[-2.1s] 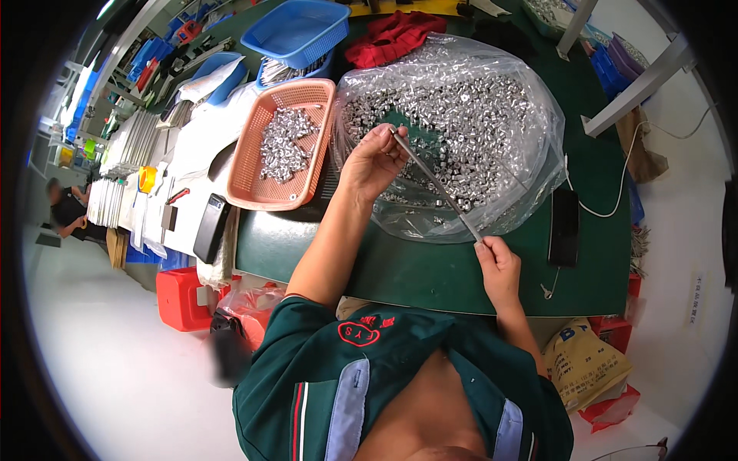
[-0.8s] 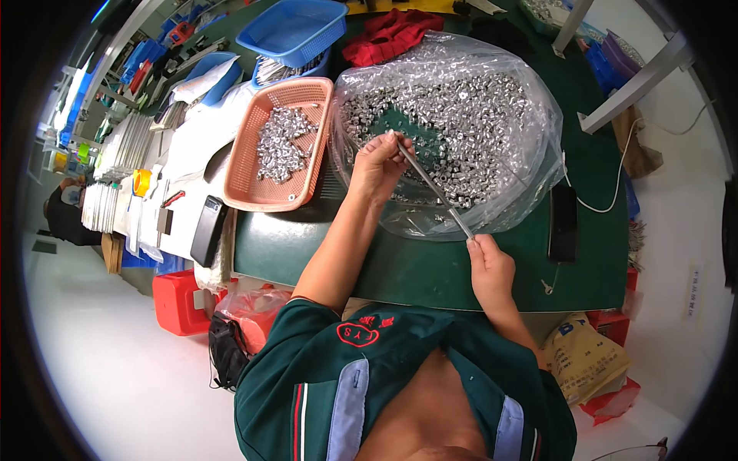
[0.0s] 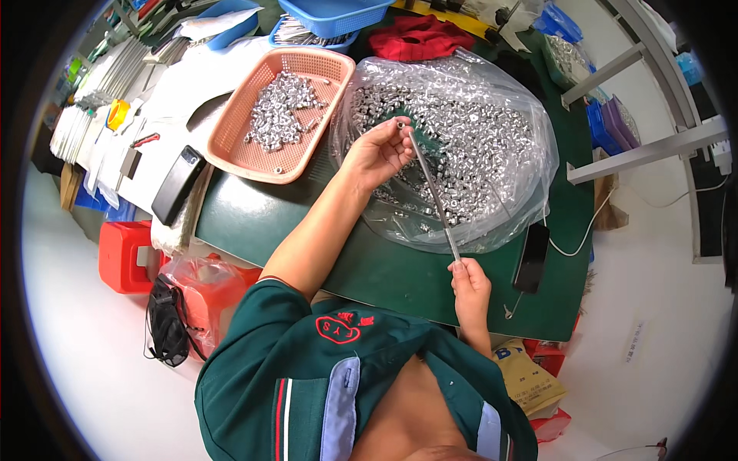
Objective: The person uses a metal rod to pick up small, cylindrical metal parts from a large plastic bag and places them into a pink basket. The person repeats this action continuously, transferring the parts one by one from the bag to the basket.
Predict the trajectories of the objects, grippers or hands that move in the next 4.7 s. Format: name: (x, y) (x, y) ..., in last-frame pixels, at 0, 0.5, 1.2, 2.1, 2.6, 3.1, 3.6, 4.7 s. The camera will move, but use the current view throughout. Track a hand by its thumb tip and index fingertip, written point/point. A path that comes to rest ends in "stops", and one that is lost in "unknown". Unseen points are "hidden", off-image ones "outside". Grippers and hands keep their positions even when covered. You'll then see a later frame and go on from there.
long thin metal rod: (436, 195) (440, 197) (464, 183) (452, 192) (434, 201) (437, 209) (432, 200) (448, 195)
stack of small cylindrical metal parts: (452, 243) (455, 242) (472, 232) (463, 238) (453, 241) (452, 248) (446, 243) (460, 242)
left hand: (389, 122)/(403, 119) (406, 127)/(417, 125) (428, 164)/(433, 154) (408, 138)/(415, 128) (400, 137)/(409, 132) (411, 142)/(408, 143) (407, 126)/(415, 134) (387, 110)/(403, 109)
right hand: (456, 264)/(451, 270) (460, 264)/(455, 270) (472, 253)/(465, 254) (464, 259)/(459, 262) (457, 262)/(456, 264) (457, 270)/(453, 273) (456, 266)/(448, 278) (461, 265)/(455, 272)

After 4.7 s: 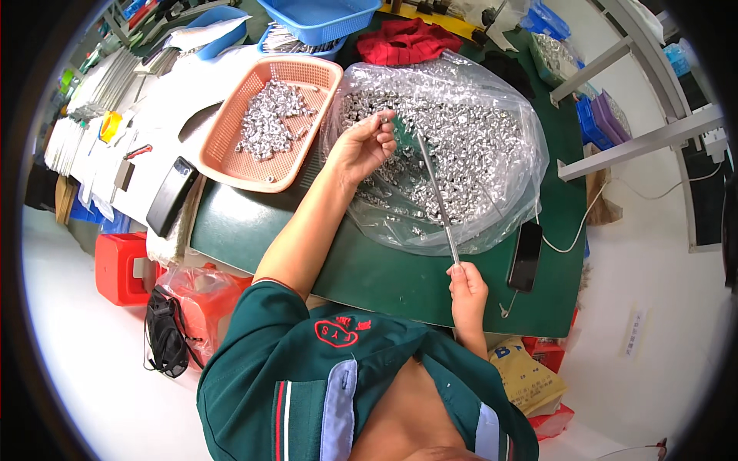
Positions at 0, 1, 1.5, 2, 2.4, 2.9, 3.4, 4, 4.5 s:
long thin metal rod: (438, 197) (430, 203) (426, 206) (414, 211) (416, 206) (409, 210) (387, 162) (306, 162) (312, 201)
stack of small cylindrical metal parts: (452, 243) (446, 245) (442, 247) (431, 253) (431, 246) (423, 248) (403, 198) hidden hidden
left hand: (375, 115)/(391, 113) (388, 127)/(404, 125) (398, 134)/(401, 140) (389, 136)/(397, 140) (394, 131)/(404, 141) (385, 137)/(400, 144) (376, 158)/(411, 171) (276, 85)/(284, 99) (261, 74)/(275, 86)

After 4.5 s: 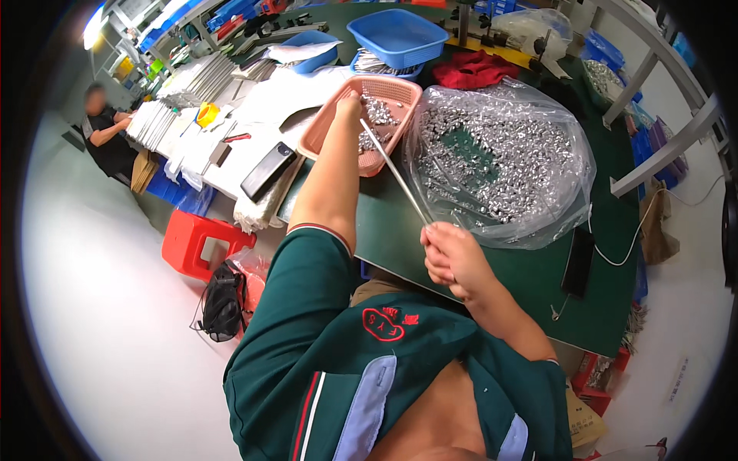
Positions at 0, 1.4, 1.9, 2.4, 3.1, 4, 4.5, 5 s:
long thin metal rod: (395, 173) (485, 200) (483, 205) (513, 195) (513, 196) (508, 198) (508, 198) (481, 207)
left hand: (354, 90)/(366, 101) (459, 135)/(464, 134) (462, 144)/(463, 141) (476, 207)/(484, 197) (467, 191)/(476, 176) (459, 187)/(465, 181) (467, 180)/(472, 173) (443, 142)/(450, 147)
right hand: (430, 228)/(428, 244) (502, 260)/(492, 265) (502, 264)/(497, 267) (514, 257)/(506, 260) (514, 259)/(505, 263) (510, 260)/(504, 262) (510, 259)/(504, 262) (501, 269)/(497, 272)

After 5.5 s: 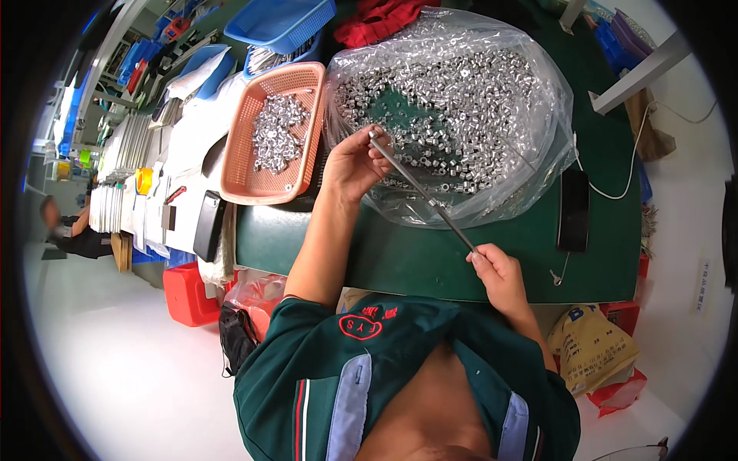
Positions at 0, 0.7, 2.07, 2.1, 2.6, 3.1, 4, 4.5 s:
long thin metal rod: (424, 194) (426, 193) (456, 172) (455, 171) (431, 191) (443, 169) (444, 178) (435, 180)
stack of small cylindrical metal parts: (434, 203) (437, 204) (464, 186) (463, 185) (442, 203) (450, 176) (452, 189) (445, 192)
left hand: (366, 131)/(378, 132) (365, 129)/(375, 134) (400, 151)/(402, 141) (398, 146)/(399, 138) (370, 135)/(379, 130) (405, 143)/(403, 132) (384, 145)/(379, 133) (379, 143)/(373, 130)
right hand: (475, 257)/(472, 259) (476, 260)/(472, 262) (487, 244)/(482, 246) (486, 244)/(482, 247) (479, 253)/(479, 253) (485, 242)/(482, 243) (482, 246)/(480, 246) (480, 248)/(478, 249)

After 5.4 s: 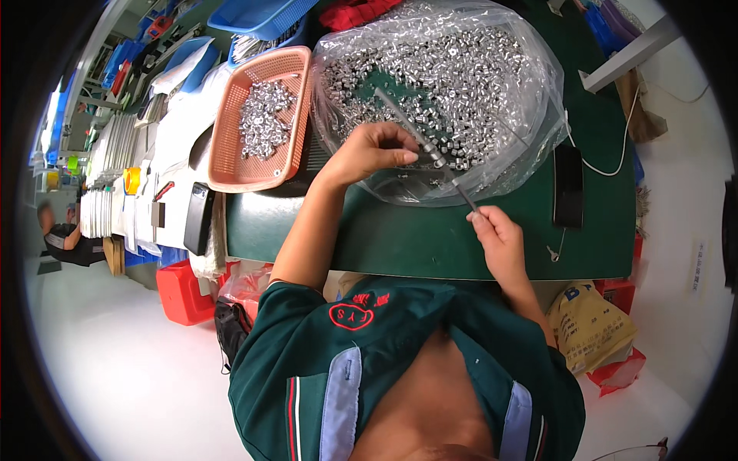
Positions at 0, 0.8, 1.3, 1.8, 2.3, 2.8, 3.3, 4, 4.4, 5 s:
long thin metal rod: (429, 149) (434, 170) (425, 173) (453, 146) (437, 159) (429, 175) (450, 147) (436, 158) (424, 161) (427, 156)
stack of small cylindrical metal parts: (438, 159) (446, 180) (439, 185) (463, 162) (448, 171) (440, 184) (458, 160) (447, 170) (435, 173) (441, 171)
left hand: (410, 151)/(410, 144) (373, 127)/(372, 116) (388, 148)/(394, 136) (401, 120)/(402, 112) (369, 114)/(372, 104) (368, 124)/(371, 119) (408, 122)/(408, 113) (353, 104)/(370, 95) (354, 105)/(369, 98) (409, 131)/(417, 129)
right hand: (476, 218)/(475, 219) (485, 230)/(484, 231) (480, 232)/(479, 230) (487, 219)/(484, 220) (482, 223)/(481, 223) (483, 228)/(485, 228) (486, 218)/(484, 218) (482, 224)/(480, 224) (474, 226)/(474, 227) (474, 222)/(473, 222)

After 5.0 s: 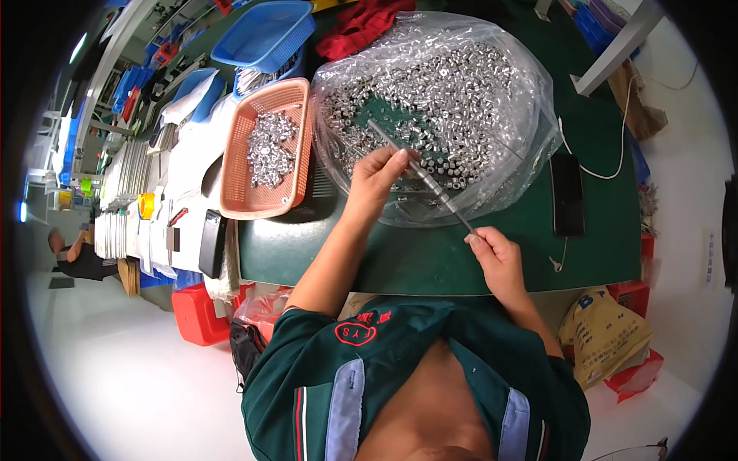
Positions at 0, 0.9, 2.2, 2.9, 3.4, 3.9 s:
long thin metal rod: (424, 177) (443, 170) (456, 161) (444, 169) (430, 179) (430, 185)
stack of small cylindrical metal parts: (438, 191) (467, 202) (481, 206) (475, 211) (467, 216) (465, 219)
left hand: (404, 155)/(413, 153) (374, 145)/(374, 133) (410, 126)/(410, 115) (354, 120)/(368, 113) (360, 129)/(370, 122) (365, 140)/(371, 131)
right hand: (473, 238)/(473, 238) (483, 236)/(480, 237) (488, 231)/(484, 232) (485, 234)/(482, 235) (481, 240)/(480, 240) (480, 242)/(481, 243)

